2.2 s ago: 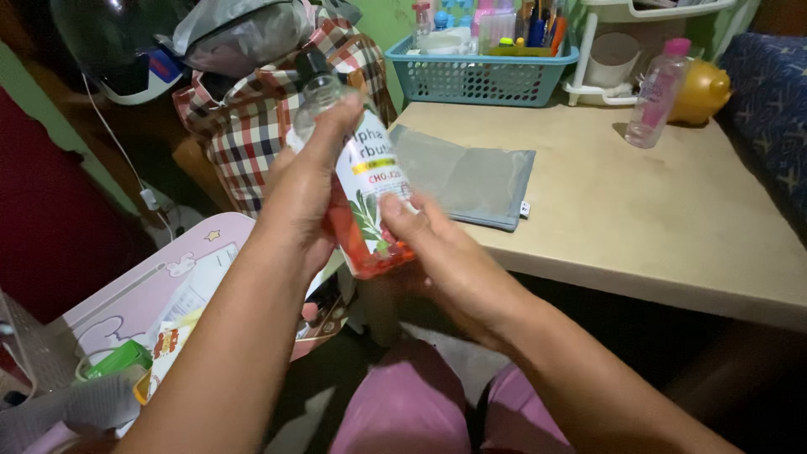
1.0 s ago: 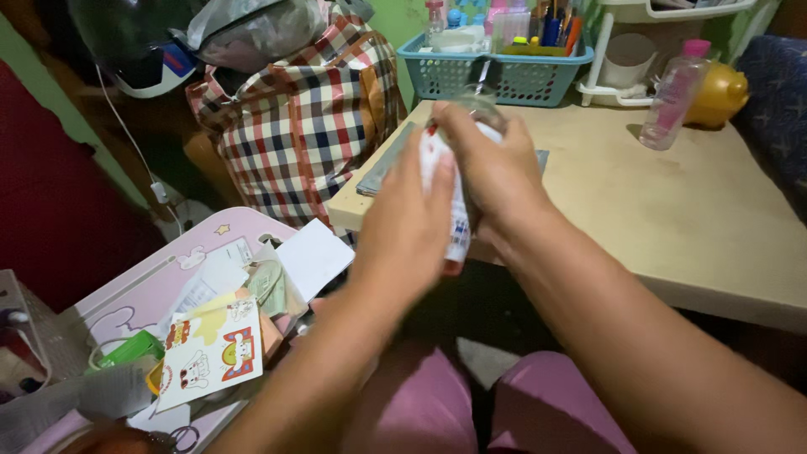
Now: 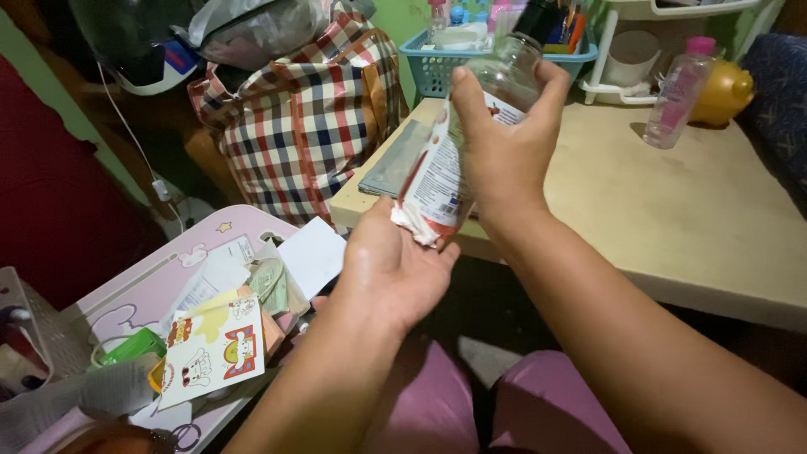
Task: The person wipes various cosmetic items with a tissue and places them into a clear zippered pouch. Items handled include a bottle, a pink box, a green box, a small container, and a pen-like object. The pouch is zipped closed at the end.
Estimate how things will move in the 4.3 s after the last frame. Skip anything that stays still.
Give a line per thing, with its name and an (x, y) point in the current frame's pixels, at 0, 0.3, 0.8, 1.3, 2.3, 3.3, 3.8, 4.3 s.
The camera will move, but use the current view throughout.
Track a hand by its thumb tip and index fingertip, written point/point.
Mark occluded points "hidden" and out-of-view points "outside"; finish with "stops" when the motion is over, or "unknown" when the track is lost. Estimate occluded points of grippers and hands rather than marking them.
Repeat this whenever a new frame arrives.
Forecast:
clear Alpha Arbutin bottle with black cap: (469, 141) (458, 143) (456, 134) (472, 130) (418, 187) (376, 161) (431, 127) (460, 118)
crumpled white tissue: (416, 224) (393, 221) (425, 235) (440, 138) (428, 187) (414, 153) (445, 197) (473, 238)
left hand: (395, 197)/(434, 175) (386, 183)/(420, 156) (421, 209)/(449, 193) (450, 163)/(409, 111) (422, 167)/(440, 188) (351, 136)/(403, 148) (453, 126)/(423, 141) (496, 125)/(438, 108)
right hand: (458, 72)/(521, 52) (438, 90)/(505, 66) (419, 108)/(495, 59) (451, 86)/(497, 83) (439, 101)/(461, 109) (392, 191)/(423, 151) (478, 132)/(428, 180) (516, 117)/(446, 157)

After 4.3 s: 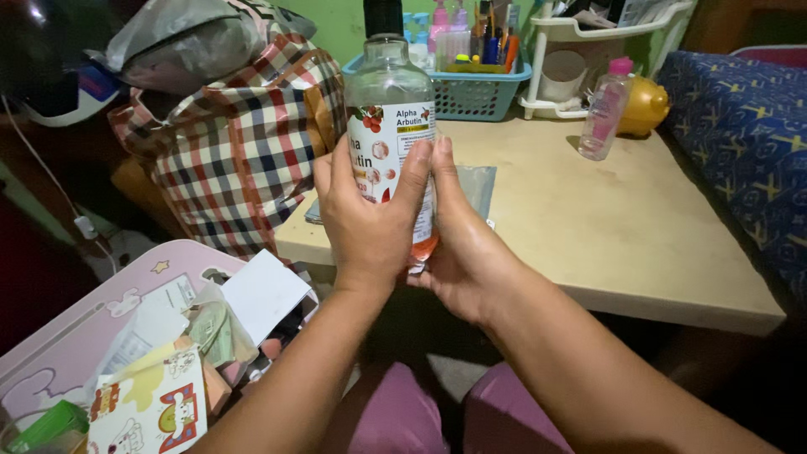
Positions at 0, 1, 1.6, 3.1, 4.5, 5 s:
clear Alpha Arbutin bottle with black cap: (392, 145) (406, 125) (371, 99) (386, 92) (430, 134) (430, 134)
crumpled white tissue: (417, 266) (445, 217) (435, 211) (444, 127) (340, 248) (321, 263)
small pink bottle: (605, 110) (605, 110) (605, 110) (437, 78) (465, 144) (465, 144)
left hand: (428, 153)/(370, 135) (435, 148)/(383, 136) (400, 116)/(342, 86) (400, 134)/(353, 95) (326, 252)/(330, 259) (263, 292)/(260, 287)
right hand: (447, 143)/(384, 183) (450, 181)/(446, 220) (443, 177)/(439, 209) (429, 117)/(463, 105) (340, 244)/(342, 245) (335, 262)/(331, 249)

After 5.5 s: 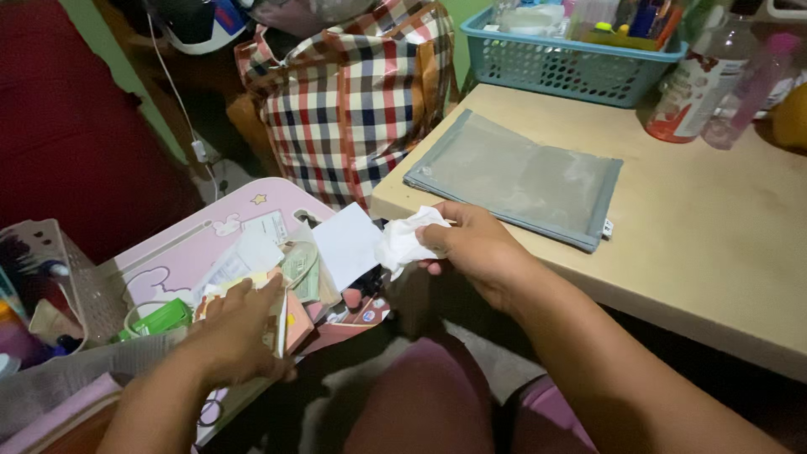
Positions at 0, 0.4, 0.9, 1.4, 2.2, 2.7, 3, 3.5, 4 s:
crumpled white tissue: (410, 241) (389, 254) (389, 256) (388, 259) (396, 257) (402, 217) (428, 176) (361, 189) (309, 227)
cartoon sticker sheet: (240, 309) (229, 288) (235, 262) (197, 275) stops
flat pink box with yellow prints: (296, 320) (296, 320) (296, 320) (297, 318) (229, 267) (280, 228) (362, 218) (349, 249) (329, 220)
left hand: (294, 381)/(279, 274) (270, 325)/(276, 260) (259, 281)/(261, 239) (313, 318)/(287, 309) (213, 271)/(190, 242) (225, 255)/(225, 243) (324, 233)/(344, 216) (315, 203)/(361, 203) (297, 204)/(328, 203)
right hand: (421, 234)/(411, 229) (397, 245)/(389, 241) (397, 245)/(390, 242) (396, 249)/(389, 246) (404, 250)/(396, 248) (411, 212)/(407, 206) (409, 176)/(401, 174) (366, 202)/(355, 175) (305, 243)/(312, 204)

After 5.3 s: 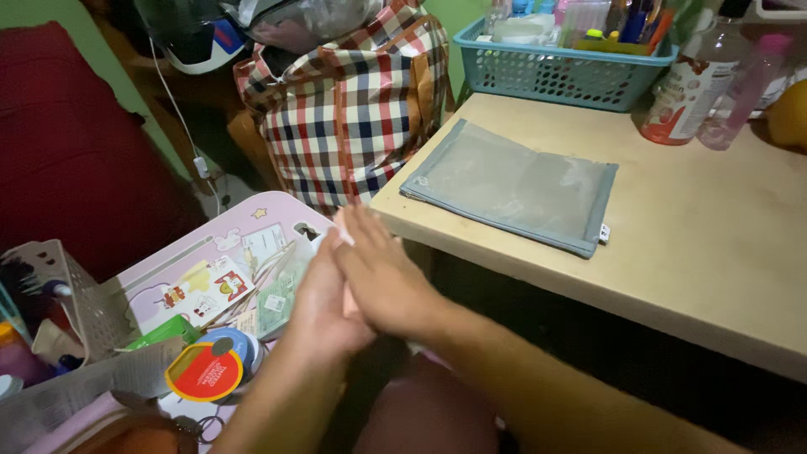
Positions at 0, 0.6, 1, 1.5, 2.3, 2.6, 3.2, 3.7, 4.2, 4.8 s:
crumpled white tissue: (340, 232) (383, 224) (388, 179) hidden hidden hidden hidden (429, 168) (350, 200) (430, 219)
flat pink box with yellow prints: (349, 265) (347, 236) (351, 249) (369, 260) (396, 277) (412, 265) (397, 278) (400, 284) (408, 278) (416, 271)
left hand: (334, 229)/(366, 217) (328, 211)/(357, 215) (325, 224)/(361, 214) (352, 221)/(393, 219) (373, 216)/(419, 209) (388, 225)/(434, 239) (373, 233)/(425, 252) (383, 240)/(428, 261) (335, 216)/(369, 202) (389, 225)/(437, 238)
right hand: (347, 248)/(355, 214) (375, 224)/(373, 248) (387, 183)/(385, 171) (343, 216)/(349, 181) (364, 179)/(369, 148) (421, 148)/(396, 176) (450, 106)/(443, 161) (439, 129)/(432, 192) (326, 235)/(335, 193) (404, 168)/(402, 191)

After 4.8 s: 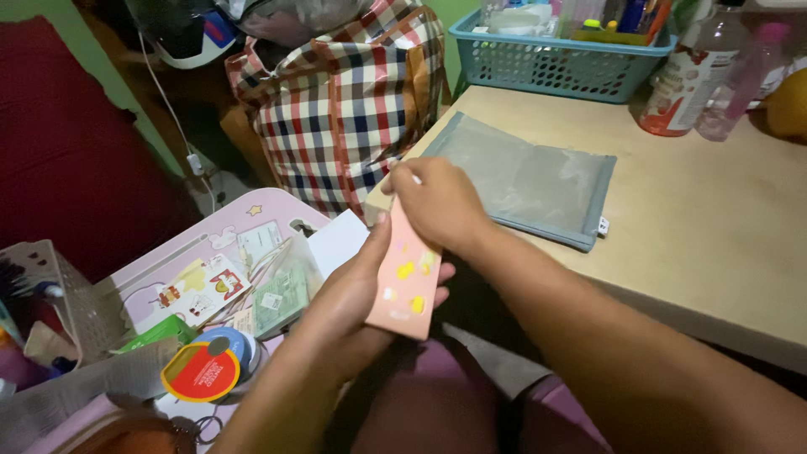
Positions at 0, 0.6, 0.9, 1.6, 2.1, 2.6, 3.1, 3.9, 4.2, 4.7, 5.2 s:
crumpled white tissue: (422, 214) (497, 230) (473, 193) (453, 197) (444, 193) (459, 204) (451, 205) (444, 205) (464, 213) (573, 207) (522, 209)
flat pink box with yellow prints: (409, 267) (400, 245) (401, 232) (404, 235) (394, 229) (396, 222) (397, 217) (395, 223) (410, 213) (494, 194) (492, 268)
gray mesh zippered pouch: (514, 179) (514, 179) (514, 179) (514, 179) (514, 179) (514, 179) (514, 179) (514, 179) (514, 179) (499, 166) (489, 151)
left hand: (380, 221)/(429, 233) (395, 234)/(405, 245) (422, 231)/(388, 200) (428, 213)/(375, 185) (415, 199)/(380, 166) (425, 228)/(390, 183) (424, 231)/(391, 179) (420, 240)/(388, 191) (438, 229)/(407, 176) (406, 193)/(432, 174) (448, 192)/(441, 190)
right hand: (395, 163)/(394, 187) (455, 157)/(443, 185) (437, 170)/(437, 187) (415, 167)/(410, 184) (409, 168)/(404, 183) (421, 158)/(412, 178) (416, 172)/(416, 187) (410, 187)/(410, 198) (427, 199)/(427, 184) (547, 158)/(540, 160) (488, 191)/(487, 210)

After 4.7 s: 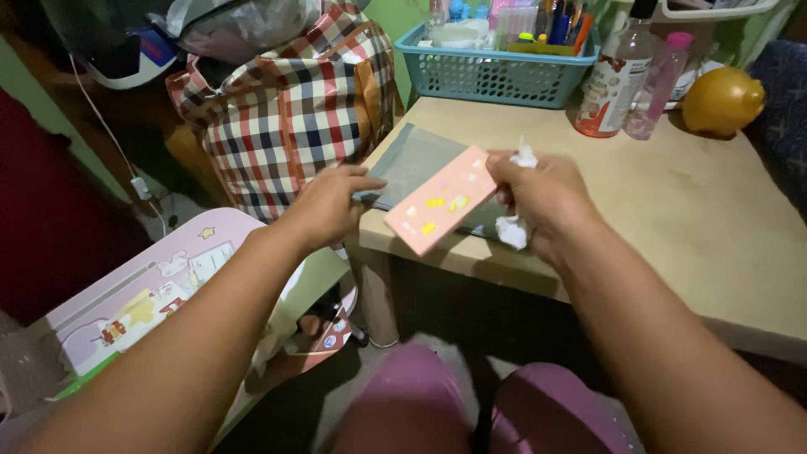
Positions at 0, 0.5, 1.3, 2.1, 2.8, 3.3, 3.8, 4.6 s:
crumpled white tissue: (516, 208) (470, 213) (455, 213) (490, 175) (576, 210) (601, 217) (609, 217) (533, 214)
flat pink box with yellow prints: (443, 201) (447, 271) (455, 280) (512, 256) (548, 236) (551, 244) (524, 190) (480, 162)
gray mesh zippered pouch: (435, 174) (426, 162) (432, 160) (426, 168) (427, 178) (434, 180) (424, 182) (438, 195)
left hand: (359, 204)/(383, 184) (400, 201)/(394, 200) (418, 194)/(409, 193) (412, 210)/(404, 200) (449, 225)/(437, 218) (454, 225)/(450, 219) (458, 196)/(454, 191) (506, 206)/(500, 204)
right hand: (488, 163)/(483, 165) (437, 198)/(438, 216) (422, 209)/(425, 224) (491, 191)/(497, 186) (528, 170)/(559, 204) (541, 195)/(559, 219) (572, 176)/(567, 192) (517, 186)/(514, 187)

